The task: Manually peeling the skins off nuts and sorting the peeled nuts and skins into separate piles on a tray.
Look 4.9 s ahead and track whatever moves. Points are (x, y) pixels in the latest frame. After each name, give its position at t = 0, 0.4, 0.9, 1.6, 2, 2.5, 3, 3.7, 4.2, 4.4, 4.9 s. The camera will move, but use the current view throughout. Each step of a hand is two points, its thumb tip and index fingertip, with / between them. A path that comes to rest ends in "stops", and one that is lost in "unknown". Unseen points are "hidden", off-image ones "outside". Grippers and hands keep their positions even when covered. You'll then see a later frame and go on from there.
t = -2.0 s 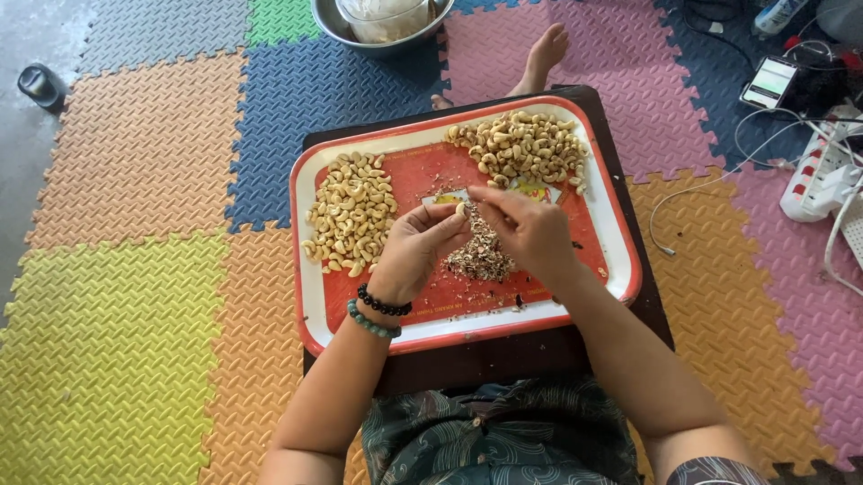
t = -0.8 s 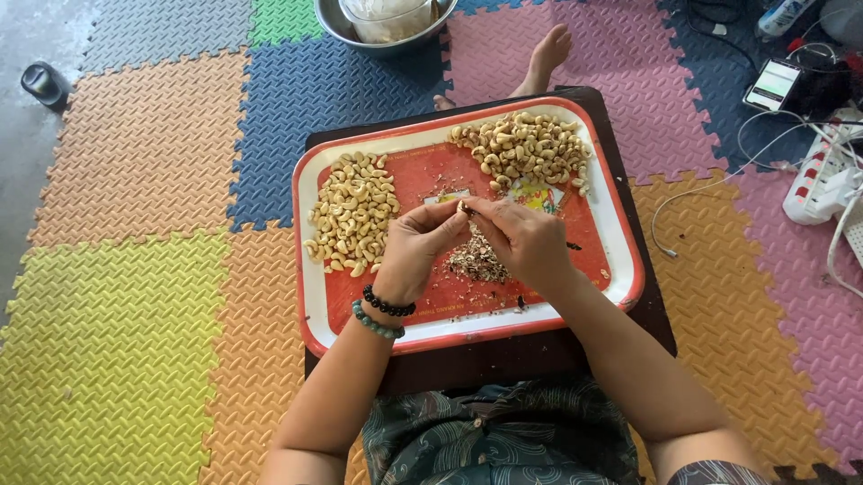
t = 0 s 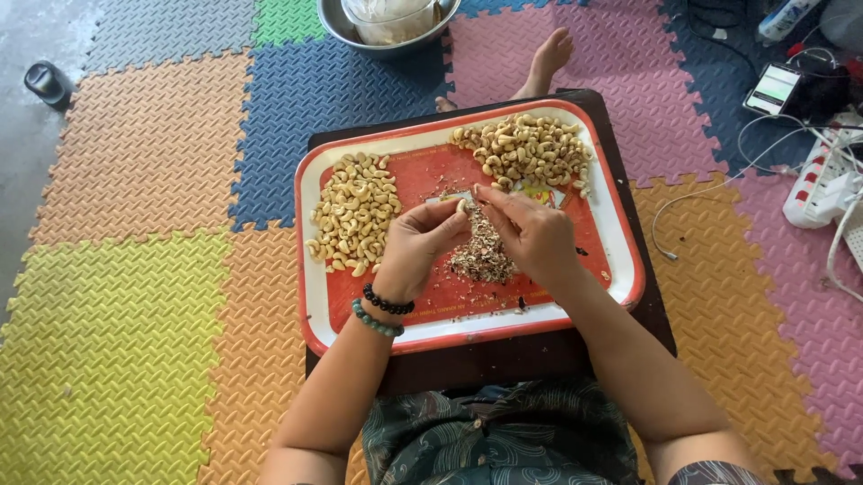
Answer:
right hand: (483, 207)/(476, 191) (476, 214)/(466, 198) (478, 215)/(469, 202) (478, 211)/(468, 205) (477, 216)/(468, 199) (477, 218)/(468, 199) (474, 222)/(467, 198) (476, 219)/(467, 195) (478, 210)/(467, 198) (476, 216)/(468, 201) (476, 222)/(468, 199)

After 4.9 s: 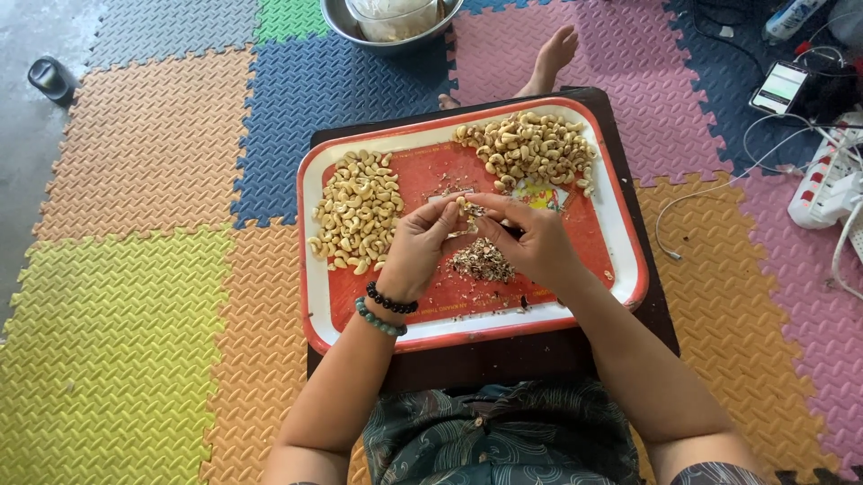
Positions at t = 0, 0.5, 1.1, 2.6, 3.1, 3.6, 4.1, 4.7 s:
small dark peeling knife: (511, 228) (510, 228) (515, 228) (542, 205) (553, 199) (526, 209) (521, 220) (518, 222)
cashew nut: hidden hidden hidden hidden hidden (457, 164) (469, 197) (468, 200)
left hand: (454, 205)/(463, 195) (458, 208)/(466, 197) (459, 208)/(467, 197) (394, 182)/(390, 163) (457, 139)/(466, 128) (457, 173)/(462, 155) (462, 204)/(465, 194) (461, 202)/(465, 196)
right hand: (481, 220)/(473, 197) (478, 218)/(470, 195) (483, 214)/(474, 196) (513, 183)/(505, 166) (527, 172)/(519, 157) (503, 199)/(493, 179) (487, 206)/(479, 188) (491, 198)/(479, 186)

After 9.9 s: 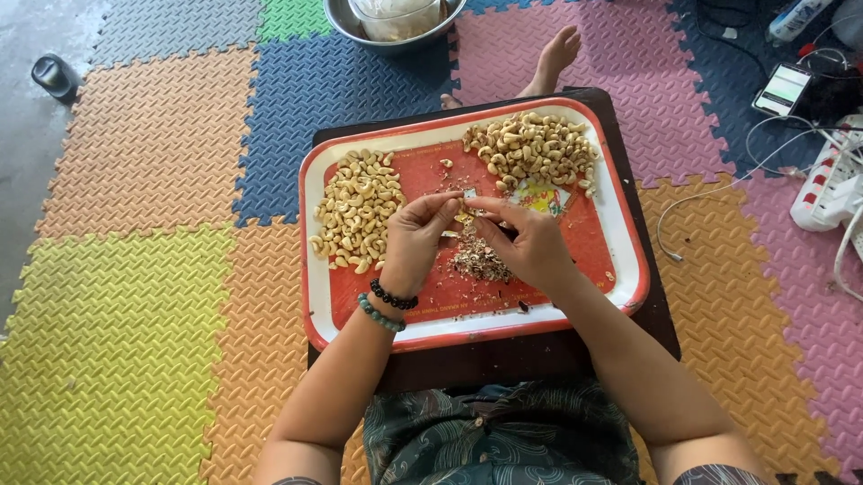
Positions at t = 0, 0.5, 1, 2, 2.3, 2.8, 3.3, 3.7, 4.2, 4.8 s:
small dark peeling knife: (507, 229) (505, 226) (511, 225) (513, 226) (517, 226) (516, 225) (506, 229) (510, 227) (557, 201) (549, 203)
cashew nut: (461, 203) (463, 202) (466, 202) (463, 204) (466, 203) (463, 203) (464, 204) (463, 203) (404, 181) hidden
left hand: (454, 202)/(457, 193) (467, 215)/(462, 193) (464, 212)/(463, 199) (465, 215)/(460, 193) (465, 213)/(462, 194) (465, 214)/(460, 192) (469, 218)/(460, 194) (469, 216)/(459, 196) (409, 182)/(403, 175) (446, 170)/(449, 164)
right hand: (477, 220)/(469, 201) (478, 213)/(470, 199) (481, 213)/(471, 201) (480, 212)/(467, 199) (485, 210)/(476, 197) (484, 210)/(475, 198) (476, 217)/(471, 205) (479, 213)/(468, 202) (530, 174)/(519, 158) (523, 180)/(517, 160)

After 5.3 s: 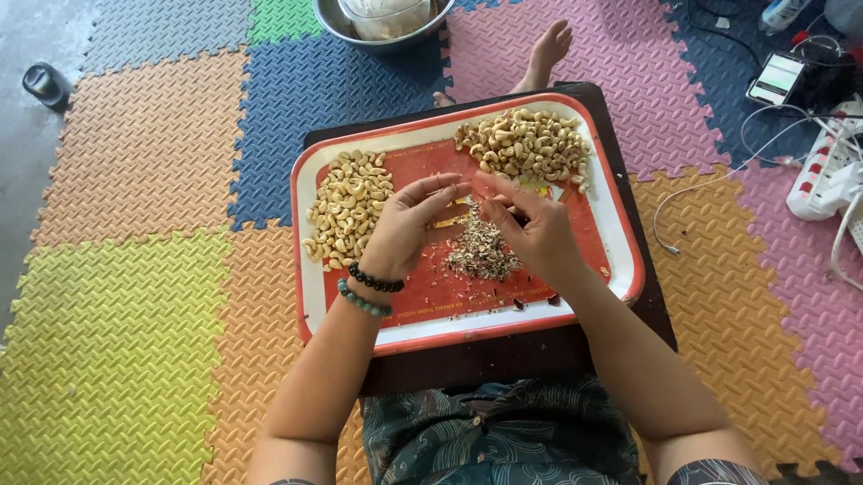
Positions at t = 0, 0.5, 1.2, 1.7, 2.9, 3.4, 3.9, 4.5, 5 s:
small dark peeling knife: (518, 216) (501, 227) (504, 228) stops
left hand: (451, 189)/(455, 176) (446, 198)/(452, 190) (449, 201)/(449, 191) (451, 203)/(447, 189) (458, 207)/(458, 195) (461, 208)/(457, 193) stops
right hand: (485, 202)/(479, 177) (470, 216)/(460, 197) (472, 217)/(463, 201) (477, 211)/(469, 189) (480, 203)/(469, 190) (474, 209)/(466, 186) (471, 212)/(461, 199) (473, 219)/(467, 194) (474, 210)/(463, 197)

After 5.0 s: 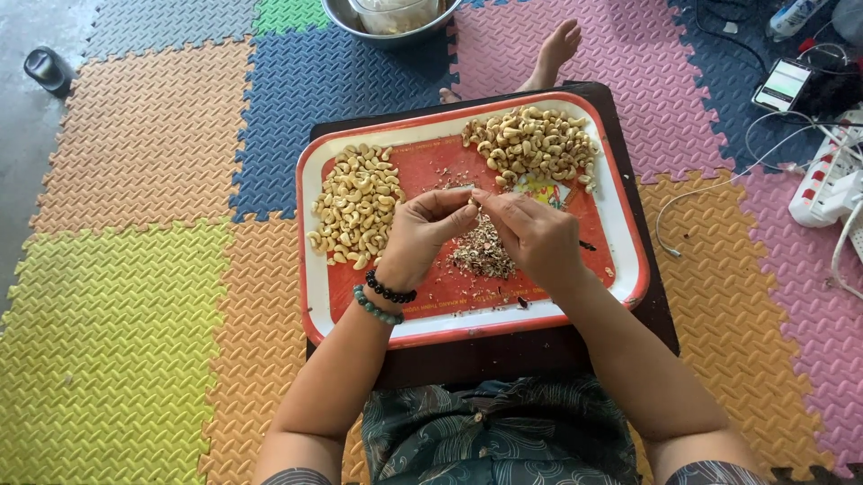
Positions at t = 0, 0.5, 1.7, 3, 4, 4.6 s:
small dark peeling knife: (520, 224) (517, 224) (510, 223) (515, 223) (566, 197) (572, 189)
left hand: (473, 209)/(469, 193) (480, 212)/(469, 192) (480, 216)/(469, 198) (475, 209)/(471, 196) (446, 191)/(447, 170) (494, 181)/(492, 175)
right hand: (485, 206)/(474, 193) (482, 212)/(478, 189) (482, 209)/(475, 195) (486, 204)/(477, 185) (543, 170)/(535, 153) (547, 164)/(546, 144)

